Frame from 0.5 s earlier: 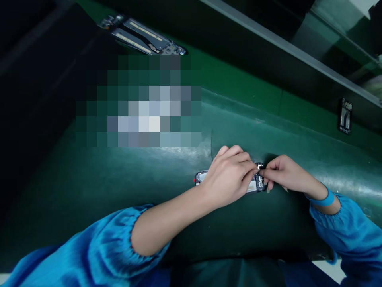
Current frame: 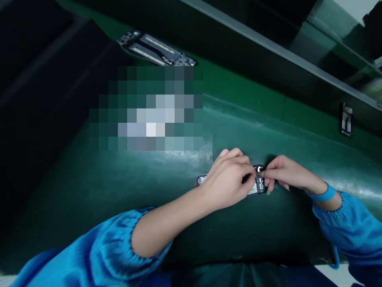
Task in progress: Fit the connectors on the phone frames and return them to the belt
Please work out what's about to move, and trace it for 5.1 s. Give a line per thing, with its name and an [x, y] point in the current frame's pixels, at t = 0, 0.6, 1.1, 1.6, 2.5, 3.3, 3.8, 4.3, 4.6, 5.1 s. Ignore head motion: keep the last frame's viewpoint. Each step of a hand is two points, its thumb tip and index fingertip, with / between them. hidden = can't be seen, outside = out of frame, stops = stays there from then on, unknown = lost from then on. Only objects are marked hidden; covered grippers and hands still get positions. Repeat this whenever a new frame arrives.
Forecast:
black phone frame with silver plate: [233, 183] [235, 182] [235, 182] [239, 190] [232, 178] [233, 178] [233, 178] [236, 175] stops
left hand: [253, 174]/[253, 181] [253, 173]/[252, 178] [252, 168]/[252, 173] [256, 171]/[253, 171] [255, 196]/[262, 155] [257, 195]/[265, 155] [258, 196]/[266, 156] [261, 193]/[269, 155] [260, 193]/[269, 155] [258, 189]/[266, 160]
right hand: [256, 176]/[266, 187] [260, 172]/[266, 185] [261, 173]/[267, 185] [262, 170]/[267, 181] [261, 171]/[257, 177] [261, 167]/[257, 170] [262, 165]/[257, 170] [264, 162]/[262, 169] stops

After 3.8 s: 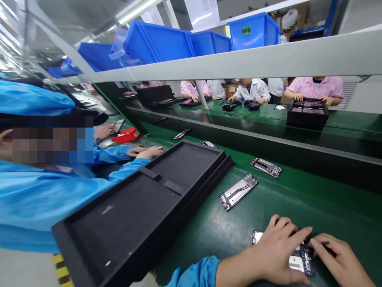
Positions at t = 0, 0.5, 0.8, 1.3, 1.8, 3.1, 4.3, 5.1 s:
left hand: outside/[312, 230] outside/[315, 230] outside/[315, 231] [313, 282]/[313, 237] [314, 284]/[313, 239] [307, 262]/[303, 249] [307, 259]/[303, 249] [305, 260]/[302, 253]
right hand: [311, 244]/[309, 253] [313, 240]/[314, 253] [313, 239]/[312, 251] [311, 239]/[311, 250] [310, 241]/[307, 248] [308, 253]/[306, 246] [307, 253]/[304, 246] [308, 252]/[306, 244]

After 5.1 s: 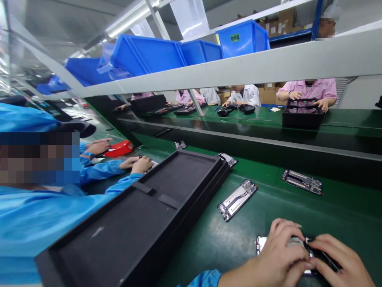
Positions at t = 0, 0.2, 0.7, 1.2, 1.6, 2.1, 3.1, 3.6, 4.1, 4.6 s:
left hand: [311, 268]/[307, 261] [310, 267]/[307, 259] [311, 267]/[308, 259] [309, 268]/[308, 262] outside/[319, 279] [290, 285]/[295, 271] outside/[310, 252] outside/[309, 250] [310, 286]/[310, 251] [308, 285]/[308, 251]
right hand: [313, 259]/[311, 250] [313, 258]/[310, 249] [313, 258]/[308, 251] [313, 249]/[311, 235] [332, 225]/[324, 222] [340, 221]/[329, 222] [319, 235]/[323, 247] [317, 241]/[340, 269] [315, 248]/[338, 269] [316, 239]/[338, 261]

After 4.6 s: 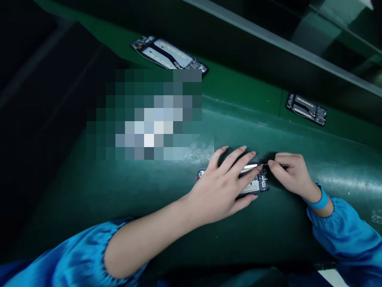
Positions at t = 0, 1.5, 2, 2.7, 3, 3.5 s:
left hand: [255, 193]/[259, 168] [235, 175]/[239, 164] [220, 166]/[221, 171] [225, 165]/[227, 170] [240, 161]/[241, 169] [249, 158]/[253, 165]
right hand: [271, 160]/[287, 173] [262, 167]/[264, 179] stops

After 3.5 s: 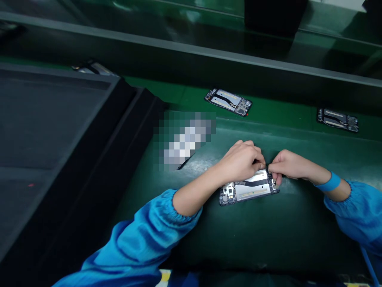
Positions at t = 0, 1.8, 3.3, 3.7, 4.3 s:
black phone frame with silver plate: [248, 187] [341, 107] hidden hidden [314, 114]
black phone frame with silver plate: [338, 120] [338, 120] hidden [270, 172] [270, 178]
black phone frame with white plate: [228, 102] [251, 104] [202, 140] [196, 149] [196, 149]
left hand: [258, 164]/[262, 170] [231, 98]/[221, 95] [229, 154]/[224, 132] [282, 196]/[275, 154] [273, 188]/[273, 162]
right hand: [270, 171]/[273, 181] [312, 115]/[312, 120] unknown

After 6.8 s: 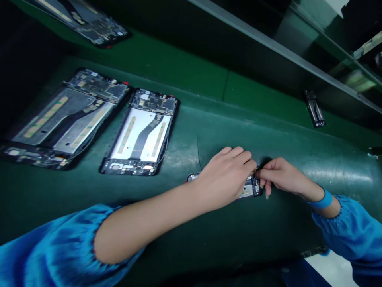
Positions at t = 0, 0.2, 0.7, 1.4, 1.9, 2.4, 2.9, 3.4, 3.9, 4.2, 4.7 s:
left hand: [246, 172]/[247, 175] [248, 169]/[249, 172] [250, 178]/[252, 167] [249, 201]/[256, 173] [248, 199]/[254, 173] [249, 199]/[252, 175] [245, 199]/[251, 183] [213, 171]/[216, 179] [220, 170]/[219, 180] [234, 167]/[236, 176] [223, 172]/[223, 177]
right hand: [257, 176]/[261, 188] [257, 177]/[261, 188] [279, 174]/[268, 182] [270, 168]/[269, 180] [263, 167]/[263, 177] [256, 170]/[262, 183] [257, 171]/[262, 184] [253, 173]/[260, 184] stops

